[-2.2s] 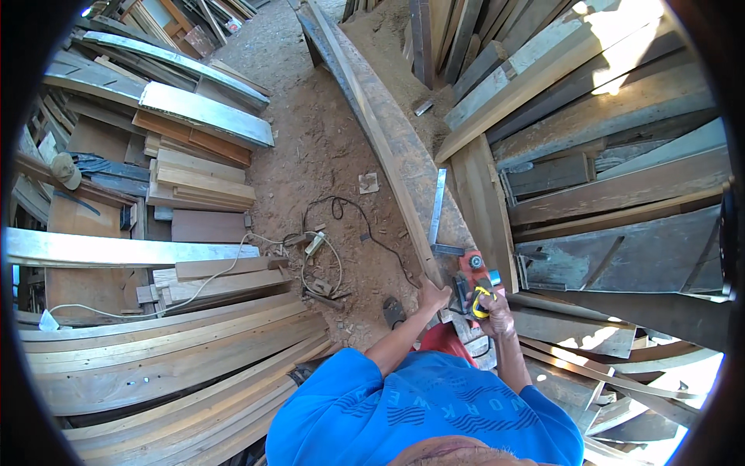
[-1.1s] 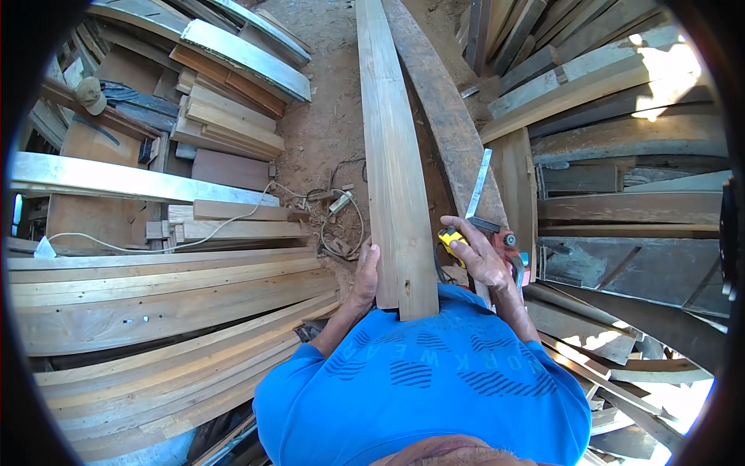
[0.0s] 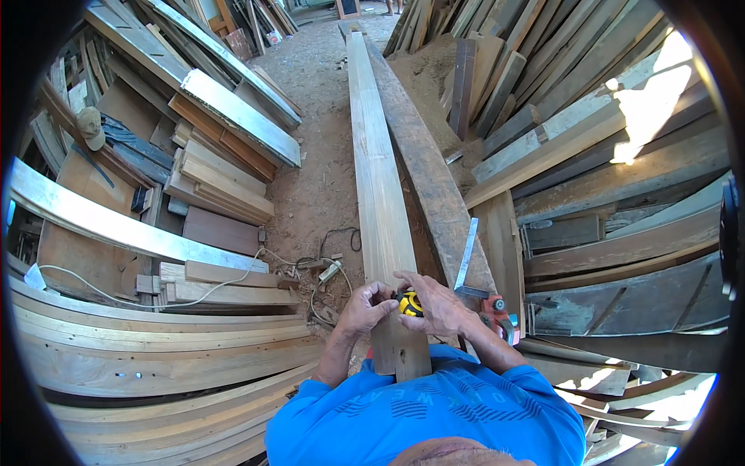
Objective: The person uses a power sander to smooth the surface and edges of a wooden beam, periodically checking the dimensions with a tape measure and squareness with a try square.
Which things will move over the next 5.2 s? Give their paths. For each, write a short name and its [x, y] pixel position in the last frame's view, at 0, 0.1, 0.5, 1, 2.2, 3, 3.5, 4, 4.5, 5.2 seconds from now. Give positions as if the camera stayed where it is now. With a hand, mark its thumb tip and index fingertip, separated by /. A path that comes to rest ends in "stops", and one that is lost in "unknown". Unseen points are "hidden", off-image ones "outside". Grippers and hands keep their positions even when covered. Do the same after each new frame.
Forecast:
long pale wooden beam: [381, 192] [379, 198] [385, 241] [386, 248] [387, 249] [386, 239] [403, 230] [396, 224] [396, 229] [406, 255]
yellow and black tape measure: [411, 305] [412, 303] [481, 279] [480, 284] [483, 284] [537, 327] [499, 393] hidden hidden hidden
metal try square: [467, 259] [467, 259] [467, 259] [467, 259] [467, 259] [467, 259] [467, 259] [464, 258] [465, 258] [363, 238]
left hand: [393, 302]/[393, 297] [385, 298]/[382, 296] [361, 297]/[360, 299] [363, 296]/[359, 301] [363, 305]/[391, 299] [368, 304]/[412, 297] [389, 297]/[419, 292] [370, 306]/[407, 293] [384, 320]/[405, 307] [420, 328]/[411, 302]
right hand: [405, 317]/[401, 274] [414, 315]/[406, 278] [481, 291]/[469, 271] [479, 294]/[470, 276] [484, 296]/[475, 277] [529, 325]/[543, 317] [499, 379]/[508, 379] [475, 302]/[480, 288] [459, 297]/[461, 282] [427, 249]/[424, 246]

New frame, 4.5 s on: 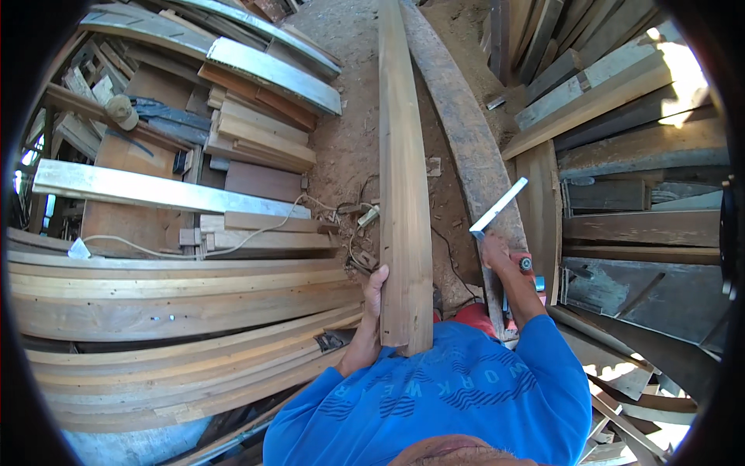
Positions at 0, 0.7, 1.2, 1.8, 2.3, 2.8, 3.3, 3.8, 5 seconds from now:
long pale wooden beam: [404, 175] [394, 212] [393, 223] [374, 233] [381, 228] [377, 228] [385, 226] [392, 225] [422, 209]
metal try square: [497, 210] [375, 184] [373, 184] [488, 218] [498, 241] [493, 245] [491, 250] [522, 216] [548, 326]
left hand: [384, 269]/[414, 257] [418, 281]/[420, 252] [421, 280]/[421, 253] [400, 273]/[420, 262] [410, 274]/[413, 251] [390, 249]/[422, 262] [393, 249]/[424, 260] [394, 251]/[421, 261] [386, 222]/[482, 228]
right hand: [489, 251]/[491, 235] [439, 197]/[435, 193] [433, 198]/[426, 189] [548, 252]/[541, 249] [570, 261]/[561, 261] [563, 262]/[556, 263] [558, 266]/[552, 270] [580, 262]/[572, 260] [518, 351]/[522, 345]

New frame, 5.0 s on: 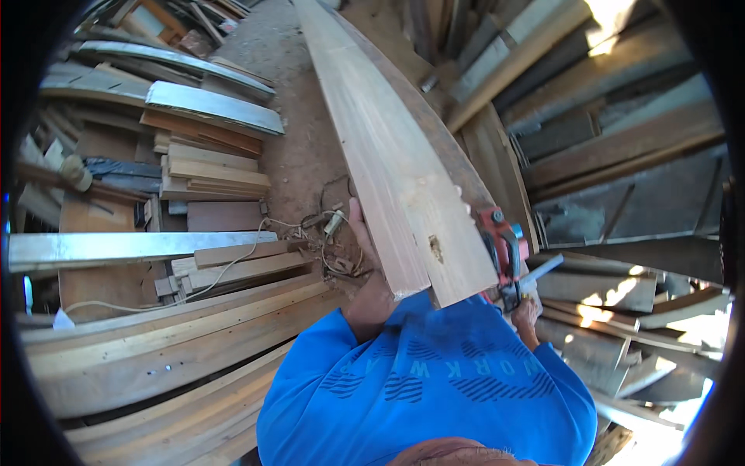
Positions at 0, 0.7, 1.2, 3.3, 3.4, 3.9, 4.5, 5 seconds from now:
long pale wooden beam: [382, 151] [362, 55] [357, 69] [432, 135] [430, 135] [411, 119] stops
red electric planer (power sander): [503, 247] [503, 247] [503, 247] [501, 244] [498, 242] [481, 224] [461, 223] [428, 168]
black power cord: [335, 181] [335, 181] [335, 181] [335, 181] [335, 181] [400, 191] [393, 185] [390, 185]
left hand: [352, 197]/[444, 178] [247, 90]/[362, 29] [251, 101]/[366, 52] [452, 203]/[424, 196] [456, 209]/[427, 204] [443, 249]/[437, 238] [449, 245]/[448, 237] [452, 246]/[450, 234]
right hand: [518, 306]/[520, 301] [520, 227]/[518, 222] [528, 172]/[515, 159] [507, 250]/[520, 242] [498, 254]/[501, 255] [492, 229]/[487, 241] [464, 236]/[468, 242] [425, 165]/[432, 175]

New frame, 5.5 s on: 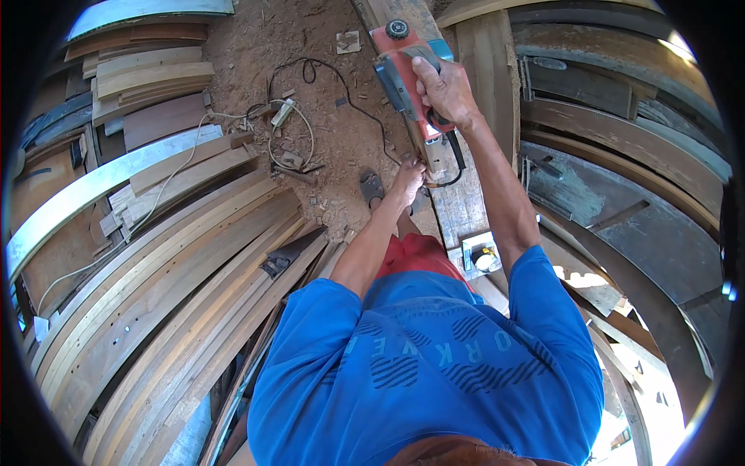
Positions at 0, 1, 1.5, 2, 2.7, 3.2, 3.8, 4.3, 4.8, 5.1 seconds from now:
long pale wooden beam: [372, 21] [372, 21] [372, 21] [372, 21] [372, 21] [372, 21] [372, 21] [372, 21] outside outside
red electric planer (power sander): [411, 70] [439, 136] [405, 37] [403, 42] [441, 155] [397, 31] outside outside outside outside
black power cord: [350, 99] [350, 93] [351, 96] [355, 108] [346, 102] [348, 100] [341, 84] [343, 84] [344, 86] [344, 93]
left hand: [426, 166]/[428, 161] [433, 247]/[439, 242] [396, 212]/[391, 202] [374, 210]/[370, 204] [366, 218]/[366, 211] [355, 181]/[355, 176] [367, 81]/[361, 77] [378, 31]/[371, 26] [375, 30]/[364, 25] [371, 41]/[361, 36]
right hand: [414, 62]/[418, 84] [437, 157]/[439, 160] [392, 28]/[402, 53] [392, 25]/[401, 49] [439, 181]/[439, 180] [403, 59]/[408, 78] outside outside outside [459, 16]/[449, 35]

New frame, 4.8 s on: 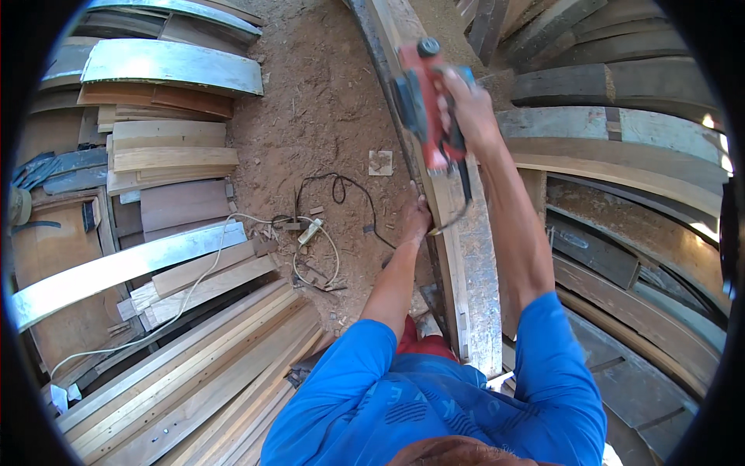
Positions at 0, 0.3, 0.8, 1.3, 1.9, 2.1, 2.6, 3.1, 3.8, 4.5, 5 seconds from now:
long pale wooden beam: [433, 181] [424, 184] [456, 273] [472, 303] [460, 270] [446, 270] [444, 398] [374, 435] [353, 421] [362, 403] [366, 400]
yellow and black tape measure: [487, 393] [487, 393] [487, 393] [487, 393] [487, 393] [487, 393] [488, 377] [512, 394] [377, 462] [446, 417] [447, 412]
red electric planer (power sander): [431, 99] [500, 279] [511, 358] [495, 355] [490, 350] [483, 356] stops
left hand: [421, 197]/[410, 183] [414, 202]/[403, 189] [461, 307]/[436, 280] [461, 308]/[447, 287] [459, 302]/[443, 283] [447, 309]/[439, 288] [415, 400]/[427, 366] [369, 420]/[385, 390] [354, 403]/[348, 379] [340, 381]/[340, 374] [342, 381]/[340, 370]
right hand: [444, 76]/[435, 94] [521, 273]/[504, 274] [508, 350]/[499, 356] [490, 350]/[483, 356] [493, 352]/[490, 346] [496, 373]/[507, 371] [482, 376]/[496, 372] [532, 374]/[523, 355] [378, 443]/[372, 425] [444, 420]/[433, 404] [447, 416]/[438, 400]

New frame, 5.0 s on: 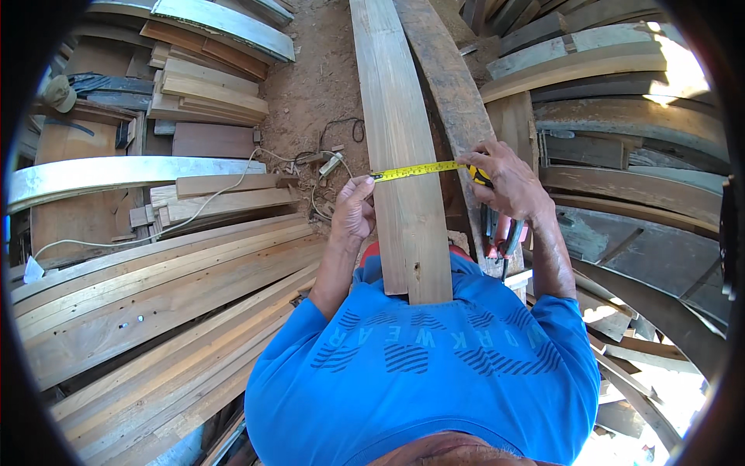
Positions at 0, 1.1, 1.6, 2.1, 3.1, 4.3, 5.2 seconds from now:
long pale wooden beam: [399, 140] [413, 140] [461, 121] [526, 93] [600, 50] [576, 61] [514, 82]
yellow and black tape measure: [480, 175] [517, 272] [527, 281] hidden hidden hidden hidden
left hand: [369, 181]/[368, 178] [378, 185]/[441, 188] [424, 160]/[475, 165] [488, 111]/[537, 122] [495, 9]/[562, 21] [477, 27]/[538, 32] [471, 103]/[536, 128]
right hand: [481, 184]/[466, 158] [515, 262]/[525, 262] [525, 261]/[531, 221] [543, 277]/[599, 218] [603, 464]/[711, 166] [531, 450]/[707, 174] [495, 324]/[594, 237]

